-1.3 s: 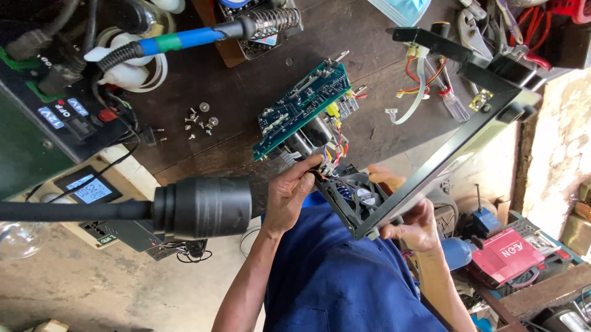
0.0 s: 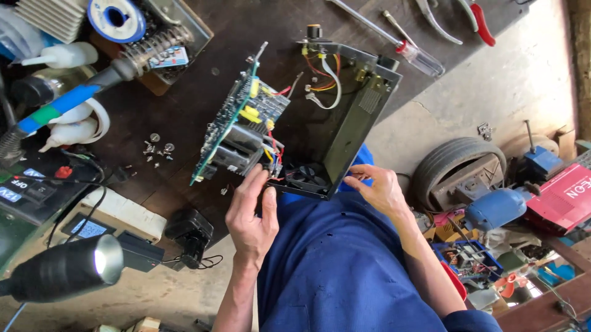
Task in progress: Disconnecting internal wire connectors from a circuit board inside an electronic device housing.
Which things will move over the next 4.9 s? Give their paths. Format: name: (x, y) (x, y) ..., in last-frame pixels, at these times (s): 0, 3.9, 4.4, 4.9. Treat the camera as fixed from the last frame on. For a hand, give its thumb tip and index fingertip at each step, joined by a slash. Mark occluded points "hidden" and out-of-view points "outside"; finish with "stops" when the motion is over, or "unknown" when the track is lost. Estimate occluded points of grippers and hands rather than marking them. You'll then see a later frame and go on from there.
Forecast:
green circuit board with heatsinks: (240, 124) (253, 127) stops
right hand: (347, 181)/(350, 173) outside outside outside

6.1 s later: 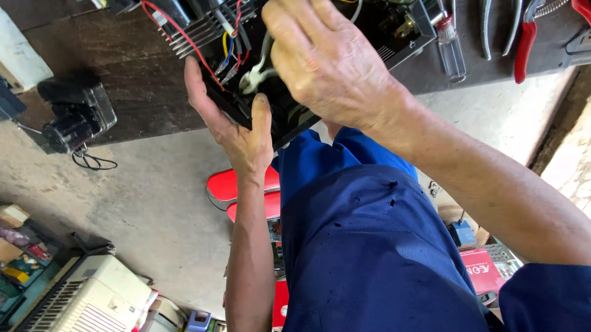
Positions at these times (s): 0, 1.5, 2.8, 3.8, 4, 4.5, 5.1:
black metal device housing: (291, 101) (281, 111) (276, 113) (280, 125) (275, 125) (275, 106) (353, 42)
dark-handled cutting pliers: (259, 74) (243, 77) (246, 72) (237, 73) (231, 71) (240, 68) (239, 59)
left hand: (258, 99)/(190, 63) (257, 98)/(189, 70) (249, 93)/(194, 70) (236, 84)/(198, 64) (235, 84)/(197, 63) (232, 80)/(200, 60) (236, 80)/(205, 62)
right hand: (278, 40)/(287, 44) (269, 50)/(272, 55) (280, 57)/(286, 65) (252, 60)/(253, 46) (249, 59)/(257, 53) (256, 55)/(268, 53) (250, 48)/(246, 26)

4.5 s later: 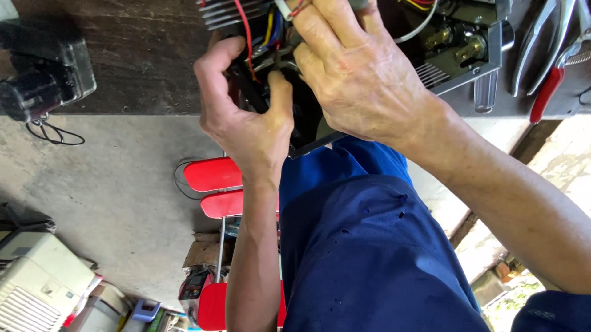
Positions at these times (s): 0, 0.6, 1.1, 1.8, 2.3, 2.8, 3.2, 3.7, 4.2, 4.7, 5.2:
black metal device housing: (309, 111) (421, 55) (427, 53) (351, 117) (357, 114) (364, 80) (348, 85) (365, 76) (324, 94) (308, 109) (302, 124)
green circuit board with heatsinks: (231, 11) (231, 11) (231, 11) (231, 11) (231, 11) outside outside outside stops
dark-handled cutting pliers: (282, 60) (291, 51) (291, 51) (287, 55) (291, 52) (333, 20) (351, 37) (374, 67) (309, 65) (293, 62) (283, 75)
left hand: (271, 74)/(244, 44) (277, 74)/(250, 47) (277, 73)/(248, 44) (279, 71)/(249, 45) (291, 62)/(258, 32) (301, 63)/(263, 46) (312, 85)/(256, 33) (294, 80)/(259, 42) (298, 90)/(259, 49) (290, 80)/(260, 50) (287, 84)/(261, 53)
right hand: (306, 49)/(317, 49) (310, 42)/(305, 13) (313, 42)/(321, 40) (325, 20)/(336, 56) (333, 18)/(343, 56) outside/(400, 26) (374, 14)/(386, 2) (394, 21)/(415, 27) (329, 29)/(336, 6) (324, 32)/(324, 22) (310, 49)/(317, 44)

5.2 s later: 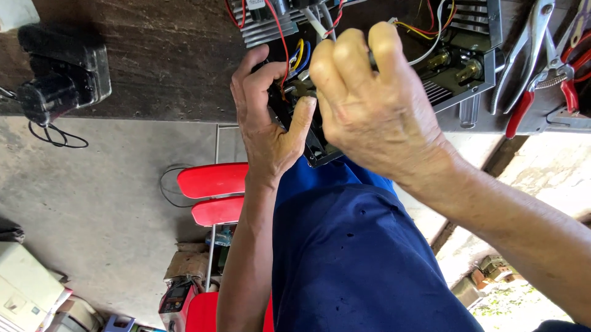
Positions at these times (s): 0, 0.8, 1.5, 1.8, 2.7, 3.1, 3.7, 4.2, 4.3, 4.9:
black metal device housing: (319, 134) (324, 129) (322, 131) (322, 133) (319, 131) (321, 126) (320, 127) (325, 123) (321, 125) (326, 123)
right hand: (337, 69)/(340, 65) (357, 66)/(354, 102) (359, 68)/(356, 107) (363, 72)/(355, 109) (370, 79)/(358, 103) (372, 83)/(360, 110) (371, 88)/(360, 116) (334, 80)/(335, 60) (334, 83)/(332, 58) (346, 73)/(349, 97)

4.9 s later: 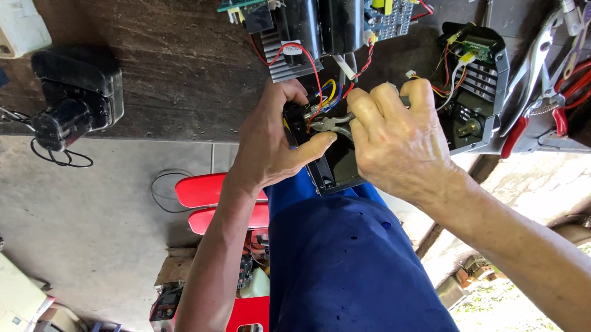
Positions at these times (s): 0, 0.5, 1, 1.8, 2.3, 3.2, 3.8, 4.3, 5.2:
black metal device housing: (344, 152) (344, 155) (345, 155) (353, 158) (355, 160) (402, 127) stops
dark-handled cutting pliers: (342, 124) (344, 124) (345, 124) (343, 122) (367, 141) (457, 176) (454, 173) (572, 68) (554, 65)
small metal wire connector: hidden hidden hidden hidden (330, 146) (397, 170) (382, 165) (370, 161) (380, 198)
left hand: (328, 139)/(301, 103) (328, 136)/(302, 105) (330, 129)/(312, 109) (333, 132)/(305, 109) (325, 126)/(305, 115) (392, 174)/(397, 168) (374, 167)/(381, 169) (360, 168)/(364, 154) (370, 202)/(377, 189)
right hand: (370, 111)/(371, 132) (372, 111)/(377, 139) (379, 107)/(379, 124) (376, 102)/(380, 130) (418, 104)/(424, 123) (460, 164)/(448, 149) (466, 164)/(464, 143) (522, 85)/(543, 77) (393, 195)/(391, 191)

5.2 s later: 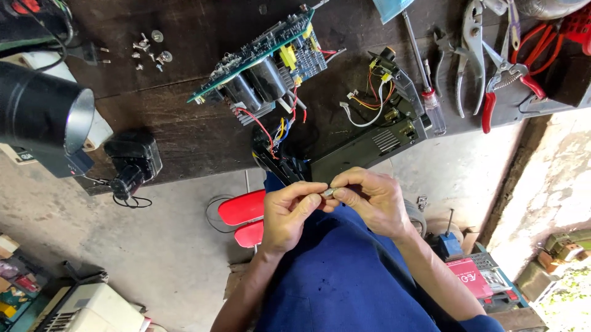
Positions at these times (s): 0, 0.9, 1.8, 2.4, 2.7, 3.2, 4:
small metal wire connector: (327, 193) (318, 197) (298, 194) (306, 178) (313, 171) (321, 172) (322, 174)
screwdriver with clear and red handle: (428, 94) (428, 94) (444, 100) (420, 76) (438, 97) stops
small thin metal screwdriver: (428, 72) (428, 72) (428, 72) (406, 113) (393, 139) (366, 193) (353, 189)
left hand: (323, 197)/(326, 187) (315, 196)/(317, 189) (297, 197)/(301, 189) (309, 183)/(313, 168) (311, 174)/(318, 161) (313, 171)/(320, 159) (316, 174)/(322, 163)
right hand: (332, 189)/(331, 186) (323, 203)/(322, 199) (451, 115)/(447, 108) (432, 66)/(435, 63) (454, 76)/(450, 66) (388, 206)/(402, 205) (366, 199)/(378, 197)

